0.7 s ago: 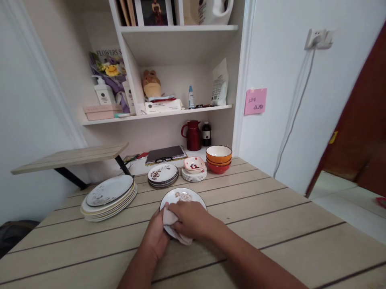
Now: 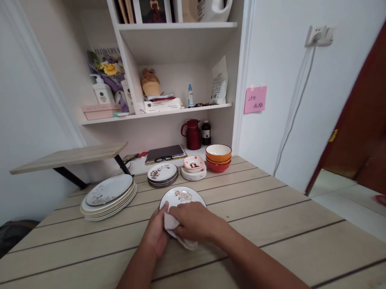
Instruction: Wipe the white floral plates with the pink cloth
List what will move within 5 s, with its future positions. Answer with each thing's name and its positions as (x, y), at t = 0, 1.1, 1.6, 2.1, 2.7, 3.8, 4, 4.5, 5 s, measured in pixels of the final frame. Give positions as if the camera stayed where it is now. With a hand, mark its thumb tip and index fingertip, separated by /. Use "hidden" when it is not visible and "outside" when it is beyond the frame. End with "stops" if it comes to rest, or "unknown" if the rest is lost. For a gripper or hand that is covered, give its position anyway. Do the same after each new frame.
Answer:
pink cloth: (174, 226) (176, 211) (174, 218) (181, 217) (182, 203) (172, 214) (177, 210) (171, 216) (178, 224)
right hand: (178, 231)/(171, 218) (177, 214)/(175, 205) (178, 224)/(172, 213) (185, 222)/(180, 212) (186, 207)/(183, 200) (176, 217)/(172, 210) (180, 213)/(177, 204) (174, 219)/(168, 210) (181, 230)/(176, 219)

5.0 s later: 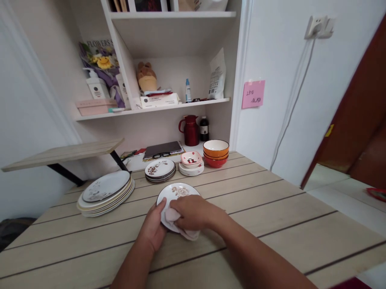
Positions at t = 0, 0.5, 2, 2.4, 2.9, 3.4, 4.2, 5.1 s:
white floral plate: (179, 208) (179, 207) (178, 207) (179, 207) (179, 206) (179, 207) (179, 207) (171, 210)
pink cloth: (175, 218) (173, 206) (173, 210) (171, 203) (169, 206) (179, 207) (175, 199) (169, 206)
left hand: (171, 199)/(174, 194) (170, 199)/(172, 195) (170, 199)/(173, 195) (170, 199)/(173, 194) (171, 201)/(173, 195) (171, 200)/(173, 195) (165, 196)/(169, 192) (159, 197)/(168, 193)
right hand: (178, 224)/(173, 213) (176, 209)/(174, 201) (178, 215)/(174, 207) (174, 207)/(172, 199) (171, 210)/(170, 202) (181, 212)/(178, 204) (180, 183)/(183, 165) (177, 196)/(171, 197)

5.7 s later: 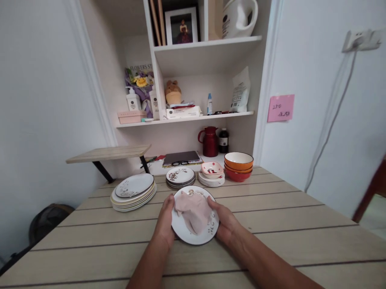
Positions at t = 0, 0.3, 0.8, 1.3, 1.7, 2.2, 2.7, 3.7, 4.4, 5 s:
white floral plate: (194, 215) (195, 210) (198, 206) (198, 211) (197, 218) (199, 208) (194, 216) (196, 210) (194, 213) (196, 209)
pink cloth: (192, 211) (194, 206) (210, 203) (205, 204) (201, 201) (196, 205) (197, 205) (199, 200) (201, 202) (205, 205)
left hand: (175, 197)/(175, 194) (171, 196)/(167, 189) (205, 214)/(209, 197) (207, 220)/(215, 219) (206, 223)/(215, 202) (200, 221)/(202, 220) (199, 210)/(205, 214) (199, 215)/(202, 202) (201, 213)/(204, 199) (206, 222)/(212, 205)
right hand: (205, 198)/(196, 200) (208, 195)/(198, 197) (210, 192)/(200, 193) (210, 191)/(202, 194) (206, 192)/(198, 199) (211, 189)/(198, 192) (205, 192)/(194, 197) (208, 192)/(197, 195) stops

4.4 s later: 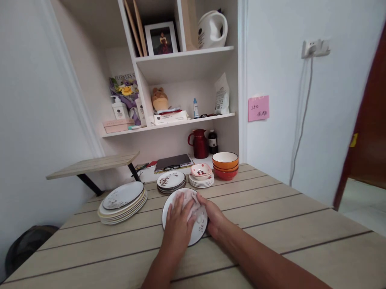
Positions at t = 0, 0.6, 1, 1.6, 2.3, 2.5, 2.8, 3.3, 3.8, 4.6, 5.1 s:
left hand: (191, 217)/(194, 201) (197, 225)/(202, 207) (191, 213)/(191, 198) (194, 219)/(194, 203) (186, 211)/(183, 200) (186, 213)/(185, 202) (196, 219)/(195, 203) (188, 214)/(184, 201) (195, 220)/(195, 205) (189, 215)/(186, 202) (195, 218)/(195, 205)

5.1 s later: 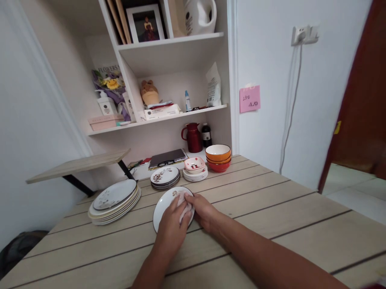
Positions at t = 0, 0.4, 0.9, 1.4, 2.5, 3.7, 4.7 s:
white floral plate: (174, 211) (174, 212) (174, 211) (174, 213) (175, 215) (181, 209) (184, 212)
pink cloth: (184, 206) (184, 207) (184, 206) (180, 205) (140, 203) (158, 199) (162, 206)
left hand: (188, 212)/(189, 199) (189, 214)/(189, 200) (189, 213)/(189, 199) (183, 210)/(182, 197) (143, 202)/(140, 197) (157, 197)/(149, 191) (166, 198)/(168, 195)
right hand: (183, 194)/(180, 195) (184, 194)/(180, 195) (184, 194)/(181, 196) (183, 197)/(180, 197) (184, 200)/(182, 196) (187, 194)/(185, 190) (186, 194)/(185, 188)

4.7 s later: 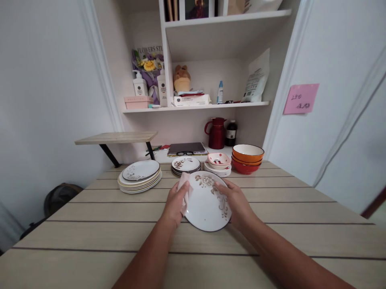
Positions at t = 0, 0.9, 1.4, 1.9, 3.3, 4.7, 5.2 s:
white floral plate: (207, 201) (210, 191) (199, 190) (202, 190) (192, 183) (204, 182) (197, 182)
pink cloth: (185, 189) (187, 190) (173, 186) hidden (166, 180) (178, 182) (178, 181)
left hand: (191, 183)/(190, 181) (191, 182)/(192, 181) (181, 180)/(177, 178) unknown
right hand: (213, 184)/(210, 179) (221, 180)/(222, 175) (209, 189)/(207, 173) (207, 188)/(201, 179) (204, 178)/(202, 168) (217, 171)/(208, 172) (213, 176)/(216, 159)

